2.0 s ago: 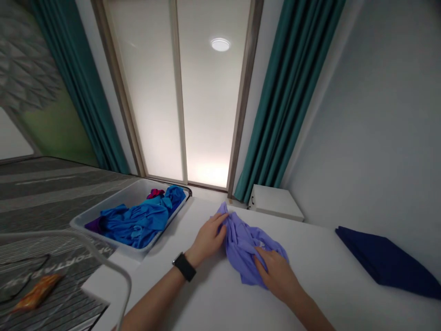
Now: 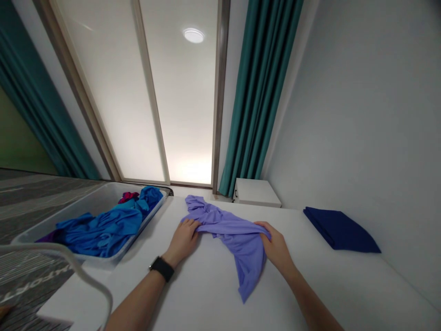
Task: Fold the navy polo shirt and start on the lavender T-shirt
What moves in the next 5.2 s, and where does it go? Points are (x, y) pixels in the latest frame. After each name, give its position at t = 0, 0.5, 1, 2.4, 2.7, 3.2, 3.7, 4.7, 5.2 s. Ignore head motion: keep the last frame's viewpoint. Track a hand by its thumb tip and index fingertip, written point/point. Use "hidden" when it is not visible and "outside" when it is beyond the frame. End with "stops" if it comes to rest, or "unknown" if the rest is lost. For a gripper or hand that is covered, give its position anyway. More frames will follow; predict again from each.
lavender T-shirt: (234, 234) (234, 236) (239, 242) (231, 240) (230, 241) (228, 243) (237, 235) (234, 226) (229, 205)
left hand: (198, 231)/(202, 226) (188, 212)/(185, 203) (224, 256)/(235, 240) (218, 253)/(215, 218) (206, 233)/(210, 220) (204, 234)/(207, 237) (218, 253)/(218, 250) (209, 212)/(216, 213) (204, 179)/(208, 185)
right hand: (261, 233)/(253, 225) (259, 235)/(258, 237) (251, 227)/(246, 220) (253, 236)/(247, 226) (250, 238)/(247, 239) (257, 226)/(253, 234) (270, 221)/(265, 228) (249, 239)/(241, 232) unknown

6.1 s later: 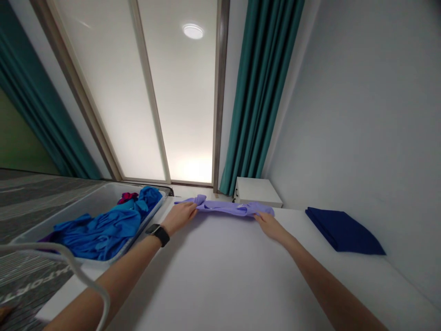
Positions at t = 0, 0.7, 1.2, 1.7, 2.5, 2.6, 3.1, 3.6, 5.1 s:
lavender T-shirt: (226, 209) (226, 234) (225, 232) (226, 244) (227, 247) (229, 248) (229, 252) (230, 252) (236, 257)
left hand: (196, 209)/(195, 213) (189, 263)/(190, 260) (213, 245)/(217, 230) (211, 268)/(216, 246) (196, 231)/(196, 220) (190, 230)/(189, 219) (165, 219)/(167, 219) (200, 252)/(203, 234) (204, 232)/(205, 221)
right hand: (254, 214)/(248, 215) (276, 264)/(257, 253) (239, 245)/(234, 233) (240, 270)/(236, 249) (250, 244)/(250, 230) (253, 245)/(254, 230) (254, 248)/(255, 233) (255, 248)/(255, 233) (279, 249)/(284, 235)

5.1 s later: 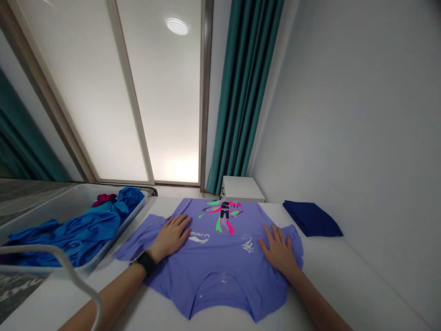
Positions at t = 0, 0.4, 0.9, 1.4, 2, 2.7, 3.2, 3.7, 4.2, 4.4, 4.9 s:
lavender T-shirt: (220, 251) (207, 252) (215, 253) (217, 248) (215, 253) (219, 257) (207, 255) (208, 256) (210, 253) (212, 242) (215, 253)
left hand: (189, 230)/(191, 220) (171, 233)/(169, 222) (182, 229)/(179, 217) (185, 216)/(182, 205) (182, 223)/(178, 213) (194, 211)/(194, 201) (177, 207)/(172, 199) (163, 208)/(160, 210) (169, 203)/(173, 200) (166, 200)/(170, 199) (170, 211)/(174, 213)
right hand: (261, 240)/(265, 227) (244, 236)/(247, 222) (250, 233)/(256, 221) (247, 219)/(250, 209) (245, 230)/(249, 218) (254, 220)/(256, 210) (245, 219)/(246, 210) (257, 213)/(256, 214) (253, 210)/(246, 207) (257, 207)/(250, 204) (262, 221)/(253, 219)

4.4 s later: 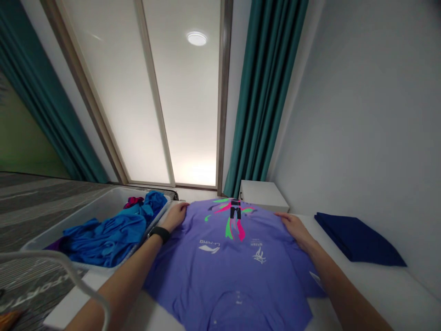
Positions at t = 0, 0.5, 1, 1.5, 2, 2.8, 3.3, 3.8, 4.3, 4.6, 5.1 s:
lavender T-shirt: (233, 256) (236, 269) (235, 267) (234, 258) (234, 256) (234, 271) (235, 267) stops
left hand: (187, 206)/(190, 205) (191, 219)/(194, 220) (191, 216)/(192, 210) (196, 216)/(197, 209) (212, 219)/(210, 210) (204, 219)/(203, 209) (199, 211)/(197, 204) (218, 225)/(216, 213) (228, 234)/(226, 221) stops
right hand: (283, 219)/(274, 215) (290, 238)/(279, 234) (282, 234)/(277, 224) (275, 223)/(272, 217) (254, 227)/(255, 216) (257, 247)/(258, 232) (257, 247)/(257, 232) (257, 247)/(257, 232) (259, 241)/(260, 228) (266, 220)/(269, 212) (265, 218)/(269, 211)

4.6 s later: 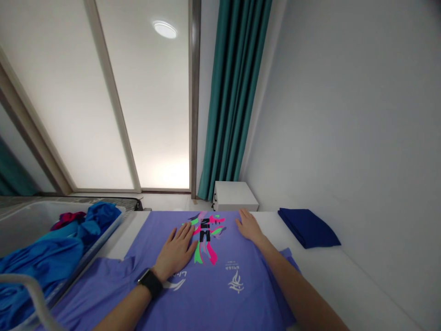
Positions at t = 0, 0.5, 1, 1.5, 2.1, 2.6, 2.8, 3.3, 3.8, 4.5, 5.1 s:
lavender T-shirt: (204, 275) (204, 275) (204, 275) (202, 275) (199, 282) (198, 294) (197, 296) (197, 296) (197, 296) (202, 289) (205, 287)
left hand: (197, 242)/(195, 227) (196, 242)/(196, 228) (197, 241)/(196, 227) (185, 266)/(186, 244) (187, 287)/(192, 259) (191, 324)/(200, 283) (190, 322)/(199, 281) (198, 317)/(206, 282) (239, 262)/(239, 265) (266, 271)/(266, 275) (265, 270)/(271, 273)
right hand: (237, 220)/(239, 211) (236, 218)/(240, 210) (237, 220)/(241, 212) (217, 257)/(219, 238) (211, 289)/(212, 258) (209, 314)/(211, 275) (208, 327)/(210, 284) (226, 308)/(218, 283) (251, 284)/(241, 272) (290, 260)/(290, 258) (290, 245)/(288, 236)

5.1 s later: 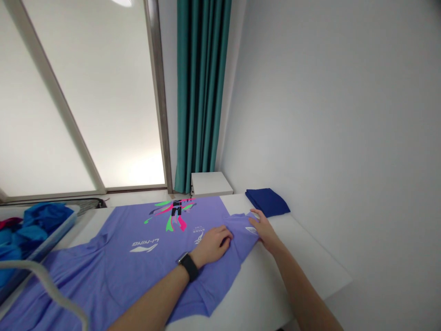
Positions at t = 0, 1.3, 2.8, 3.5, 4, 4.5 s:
lavender T-shirt: (162, 257) (176, 246) (180, 242) stops
left hand: (229, 240)/(234, 242) (227, 207)/(231, 208) (237, 216)/(238, 211) (240, 222)/(241, 216) (242, 226)/(243, 219) (238, 218)/(240, 219)
right hand: (251, 218)/(250, 211) (258, 226)/(256, 221) (249, 219)/(246, 207) (249, 217)/(246, 208) (250, 219)/(246, 209) (253, 217)/(247, 216)

